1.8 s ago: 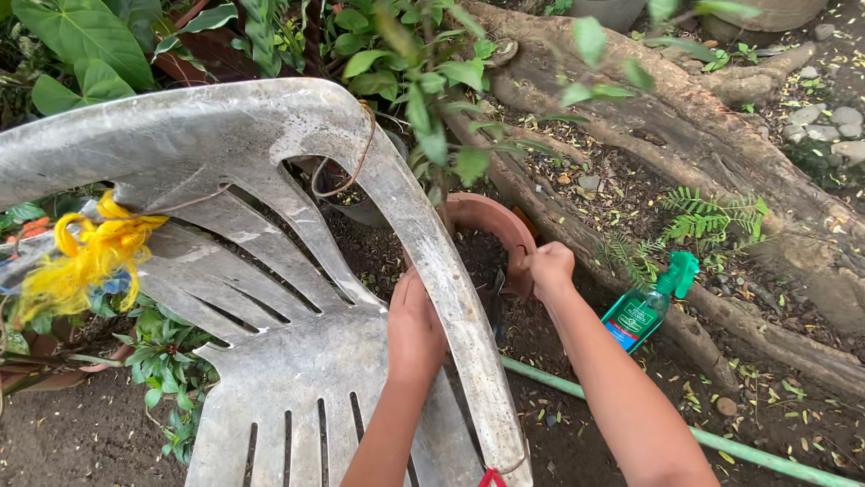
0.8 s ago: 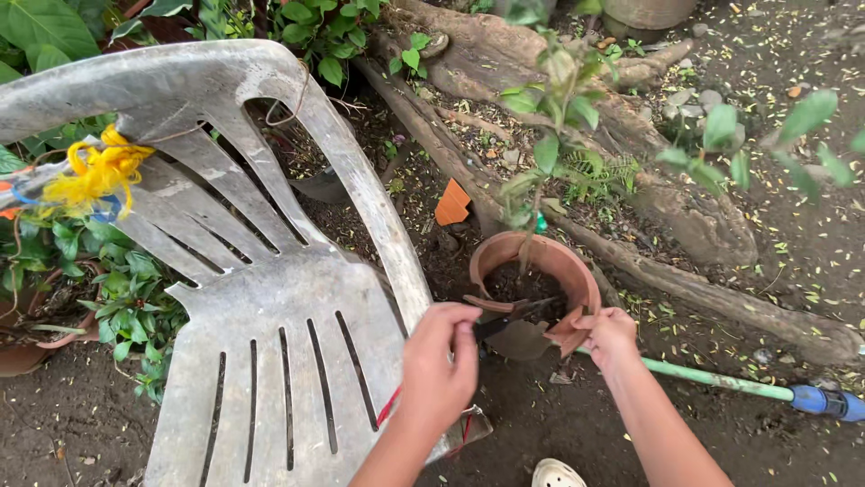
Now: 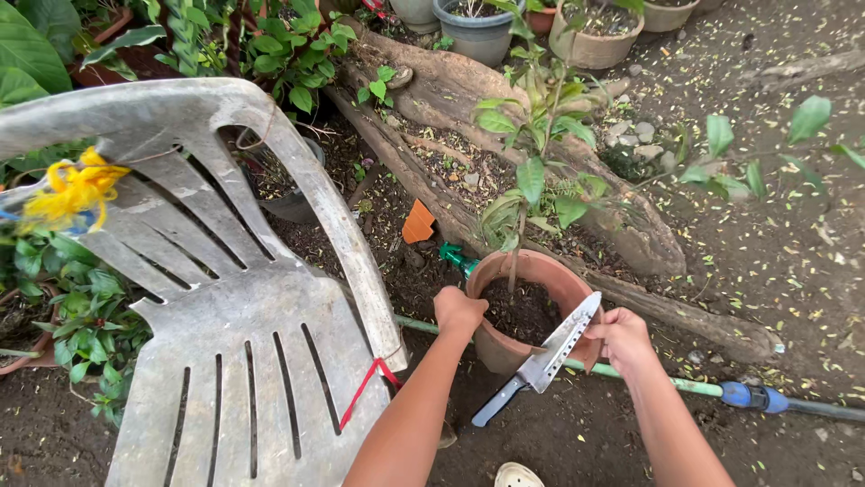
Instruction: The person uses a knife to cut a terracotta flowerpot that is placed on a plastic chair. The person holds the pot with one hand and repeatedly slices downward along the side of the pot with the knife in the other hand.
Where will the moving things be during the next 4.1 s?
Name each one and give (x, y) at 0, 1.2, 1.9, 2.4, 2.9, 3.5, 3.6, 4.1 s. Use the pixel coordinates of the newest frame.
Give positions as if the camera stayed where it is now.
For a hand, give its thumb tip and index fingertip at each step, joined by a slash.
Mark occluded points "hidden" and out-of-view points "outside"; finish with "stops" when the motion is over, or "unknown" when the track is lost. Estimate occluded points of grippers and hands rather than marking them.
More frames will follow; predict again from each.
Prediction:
cracked terracotta-colored flowerpot with plant: (530, 311) (289, 402) (251, 402) outside stops
kitchen knife with black handle: (541, 363) outside outside outside (363, 464) outside outside outside
green spray bottle: (457, 258) (457, 258) (457, 258) (457, 258) (457, 258) (457, 258) (368, 264) (446, 327)
left hand: (484, 306)/(467, 307) (226, 357)/(218, 372) (261, 439)/(262, 430) (382, 432)/(362, 388) (382, 478)/(362, 442) (255, 469)/(255, 459) outside outside
right hand: (586, 330)/(599, 321) (411, 285)/(412, 262) (353, 290)/(356, 286) (390, 362)/(374, 347) (449, 429)/(438, 405) (322, 349)/(315, 321) (369, 345)/(362, 304) (434, 405)/(446, 371)

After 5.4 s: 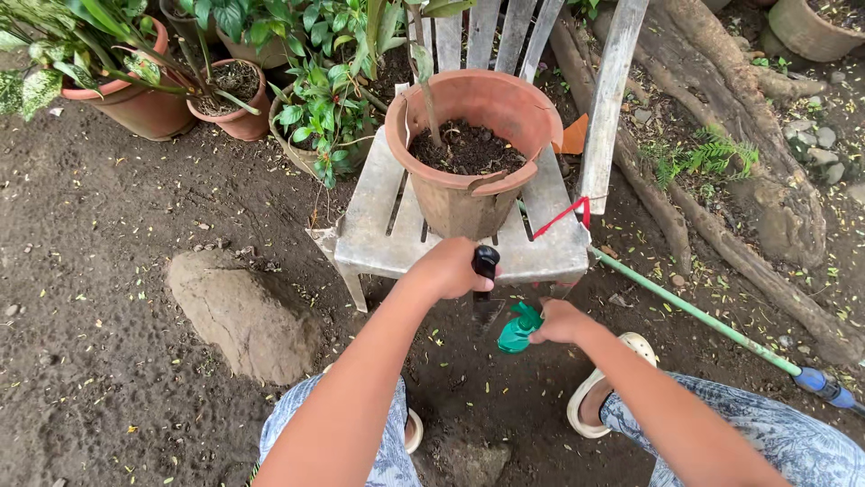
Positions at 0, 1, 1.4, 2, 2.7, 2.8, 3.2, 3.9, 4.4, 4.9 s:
cracked terracotta-colored flowerpot with plant: (472, 152) (505, 202) (501, 208) (493, 220) stops
kitchen knife with black handle: (484, 281) (600, 336) (592, 329) (631, 262) (558, 295) (546, 304) (502, 344) (463, 333) (450, 334) (451, 332)
green spray bottle: (519, 329) (515, 382) stops
left hand: (489, 288)/(494, 271) (475, 224)/(476, 205) (483, 213)/(472, 213) (492, 187)/(480, 186) (464, 204)/(460, 200) (461, 207)/(457, 207) (459, 203)/(453, 202) stops
right hand: (530, 340)/(540, 308) (598, 326)/(603, 348) (606, 338)/(610, 329) (644, 270)/(628, 253) (583, 313)/(548, 279) (571, 325)/(541, 289) (518, 359)/(527, 321) (481, 346)/(489, 310) (469, 336)/(476, 301) (468, 328)/(477, 296)

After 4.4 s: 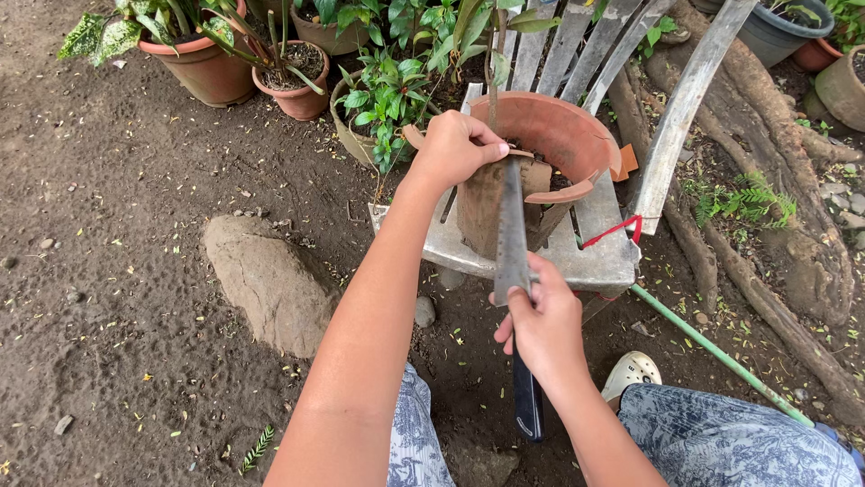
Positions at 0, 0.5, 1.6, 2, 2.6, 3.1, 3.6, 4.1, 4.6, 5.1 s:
kitchen knife with black handle: (516, 284) (516, 280) (553, 267) (569, 264) (568, 258) (564, 246) (556, 244) (561, 238) (549, 249) (548, 253)
left hand: (503, 150)/(497, 144) (499, 149)/(492, 143) (501, 148)/(493, 141) (502, 148)/(495, 144) (482, 156)/(485, 145) (471, 146)/(468, 144) stops
right hand: (514, 290)/(520, 255) (513, 282)/(521, 250) (562, 296)/(552, 260) (576, 281)/(573, 250) (577, 277)/(569, 243) (577, 272)/(567, 241) (569, 266)/(553, 228) (576, 266)/(559, 228) (568, 280)/(547, 240) (566, 281)/(544, 243)

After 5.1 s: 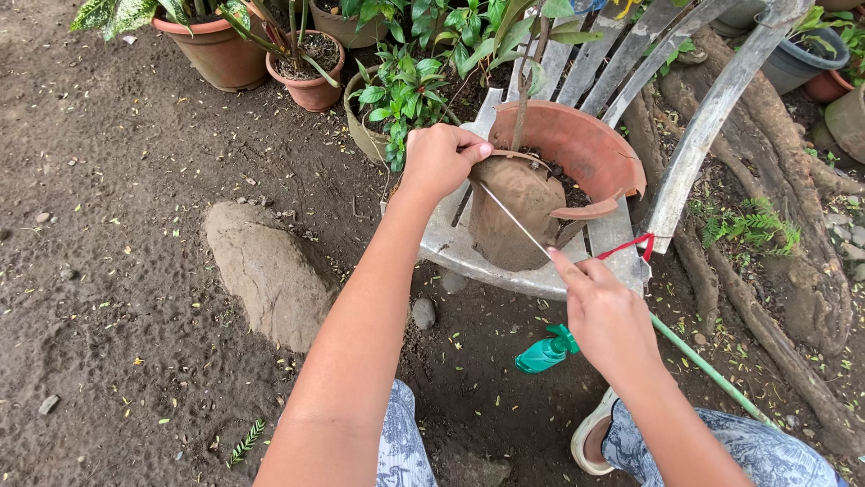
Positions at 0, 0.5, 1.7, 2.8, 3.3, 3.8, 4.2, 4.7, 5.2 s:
kitchen knife with black handle: (556, 262) (566, 251) (591, 268) (577, 256) (566, 292) (550, 302) (547, 307) (557, 302) (556, 305)
right hand: (572, 292)/(553, 252) (584, 285)/(567, 242) (606, 289)/(578, 257) (594, 279)/(568, 246) (579, 312)/(555, 280) (565, 326)/(548, 288) (566, 336)/(546, 295) (576, 327)/(559, 293) (573, 332)/(557, 295)

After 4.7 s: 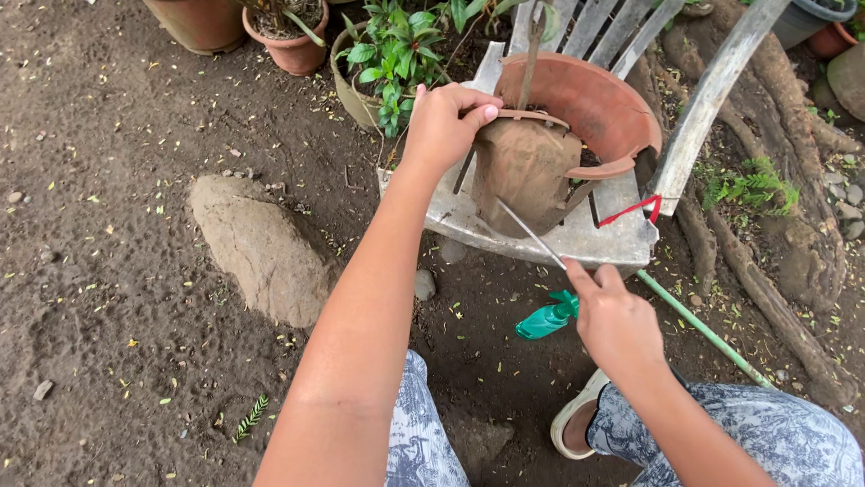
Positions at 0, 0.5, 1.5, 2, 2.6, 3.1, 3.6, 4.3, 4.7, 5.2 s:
kitchen knife with black handle: (568, 272) (566, 276) (552, 261) (537, 275) (521, 259) (528, 253) (521, 264) (522, 264) (529, 266) (514, 267)
right hand: (587, 298)/(570, 263) (583, 302)/(567, 264) (573, 295)/(556, 254) (554, 305)/(538, 259) (550, 316)/(528, 250) (558, 317)/(536, 249) (550, 318)/(522, 256) (548, 313)/(524, 257) (554, 318)/(533, 262) (542, 320)/(519, 261)

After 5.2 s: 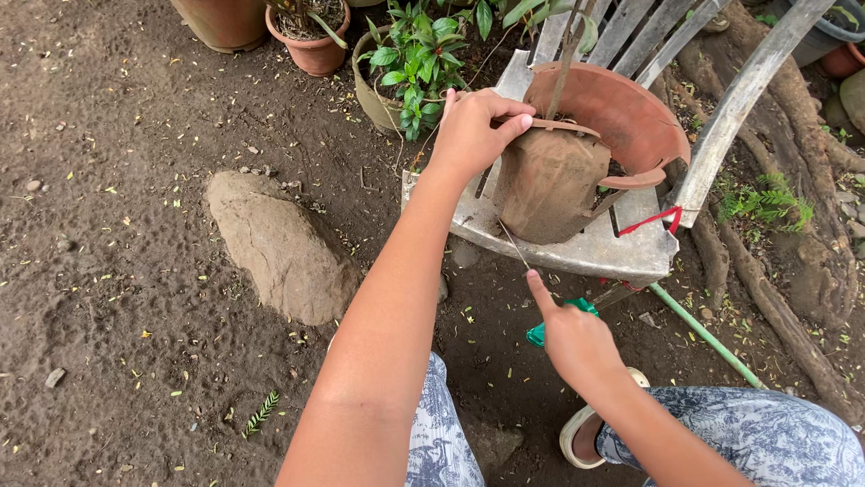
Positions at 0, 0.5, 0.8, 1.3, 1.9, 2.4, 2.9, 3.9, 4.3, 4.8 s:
kitchen knife with black handle: (532, 275) (542, 266) (549, 262) (556, 252) (598, 253) (546, 274) (547, 275) (547, 259) (529, 253) (558, 272)
right hand: (559, 329)/(538, 269) (569, 327)/(551, 267) (572, 316)/(557, 262) (584, 303)/(559, 248) (595, 267)/(597, 211) (548, 267)/(570, 222) (551, 262)/(569, 219) (543, 262)/(555, 212) (526, 248)/(541, 192) (564, 256)/(581, 219)

